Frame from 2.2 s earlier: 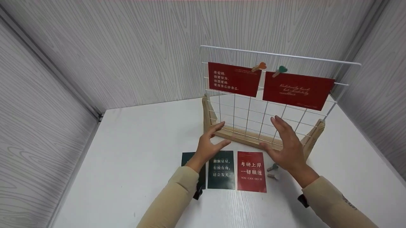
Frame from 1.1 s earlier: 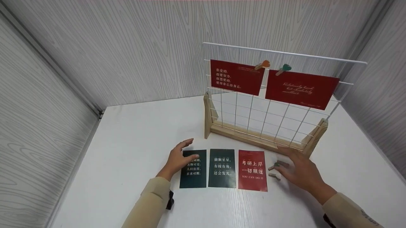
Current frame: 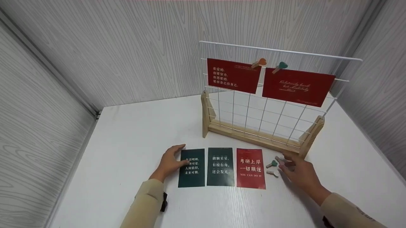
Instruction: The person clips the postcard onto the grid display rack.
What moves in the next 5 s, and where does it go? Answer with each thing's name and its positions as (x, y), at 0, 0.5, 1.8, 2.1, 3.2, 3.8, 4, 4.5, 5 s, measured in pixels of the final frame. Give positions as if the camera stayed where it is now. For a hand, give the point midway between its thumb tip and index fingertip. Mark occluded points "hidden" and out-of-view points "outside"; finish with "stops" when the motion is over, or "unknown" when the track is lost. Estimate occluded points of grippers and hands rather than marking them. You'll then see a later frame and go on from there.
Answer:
dark green postcard with four lines of text: (192, 168) (192, 168) (192, 167) (189, 166) (182, 147) (198, 136) (204, 135) (217, 130) (226, 127)
pink heart clothespin: (279, 159) (279, 159) (279, 154) (280, 150) (274, 142) (267, 135) (264, 132) (256, 124) (249, 116)
left hand: (185, 149) (184, 151) (184, 150) (180, 148) (168, 131) (183, 119) (190, 117) (203, 111) (213, 108)
right hand: (278, 157) (277, 158) (277, 154) (277, 148) (270, 139) (267, 133) (265, 129) (256, 120) (249, 112)

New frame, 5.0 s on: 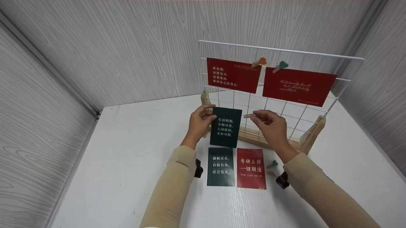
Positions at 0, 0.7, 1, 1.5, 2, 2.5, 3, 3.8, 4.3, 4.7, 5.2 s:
dark green postcard with four lines of text: (226, 127) (231, 122) (231, 122) (231, 120) (231, 120) (231, 119) stops
pink heart clothespin: (249, 116) (241, 106) (241, 103) (238, 103) stops
left hand: (213, 108) (219, 103) stops
right hand: (249, 112) (240, 102) (239, 100) (237, 99) (235, 98) stops

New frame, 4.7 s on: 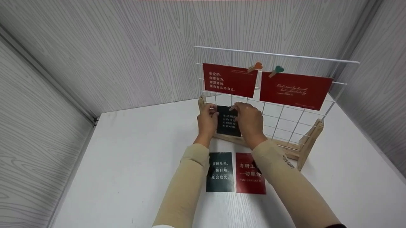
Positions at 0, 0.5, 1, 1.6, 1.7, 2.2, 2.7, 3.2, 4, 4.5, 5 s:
left hand: (214, 107) (216, 106) (216, 107) (218, 118) (217, 120) (215, 133) (214, 146) (211, 153) (209, 155) (206, 155) (204, 157)
right hand: (232, 105) (231, 103) (232, 106) (231, 117) (231, 119) (235, 129) (241, 140) (253, 148) (266, 161) (270, 171) (269, 174)

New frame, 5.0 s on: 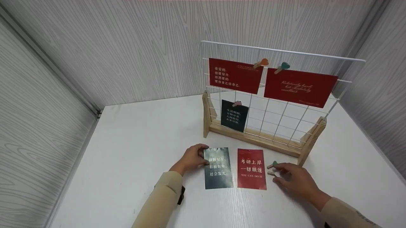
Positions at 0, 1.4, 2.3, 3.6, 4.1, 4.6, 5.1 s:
dark green postcard with three lines of text: (218, 168) (217, 160) (233, 154) (254, 141) (258, 136) (259, 131) (260, 129)
white heart clothespin: (274, 174) (264, 160) (261, 143) (266, 121) (269, 114) (271, 112) (269, 111)
left hand: (207, 152) (205, 139) (220, 134) (242, 121) (246, 116) (247, 112) (248, 109)
right hand: (270, 170) (260, 157) (259, 139) (266, 114) (270, 109) (273, 107) (269, 104)

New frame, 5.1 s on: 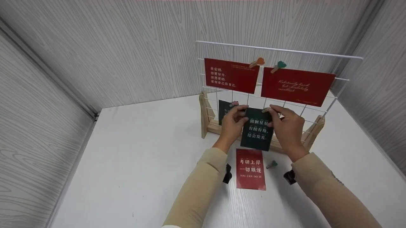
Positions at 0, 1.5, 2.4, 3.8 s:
left hand: (245, 109) (247, 109) (245, 125) (242, 151)
right hand: (267, 104) (264, 106) (267, 121) (264, 153)

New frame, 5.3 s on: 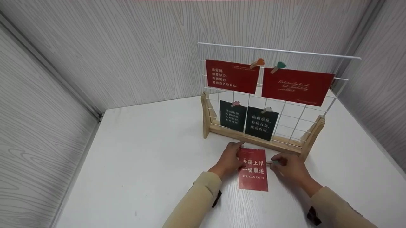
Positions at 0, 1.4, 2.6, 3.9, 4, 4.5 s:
red "YOU CAN DO IT" postcard: (253, 169) (261, 154) (278, 143) (287, 135) stops
teal heart clothespin: (273, 163) (275, 141) (288, 124) (293, 113) stops
left hand: (242, 148) (248, 133) (263, 122) (273, 115) (273, 115) (276, 114)
right hand: (269, 159) (272, 136) (290, 117) (293, 109) stops

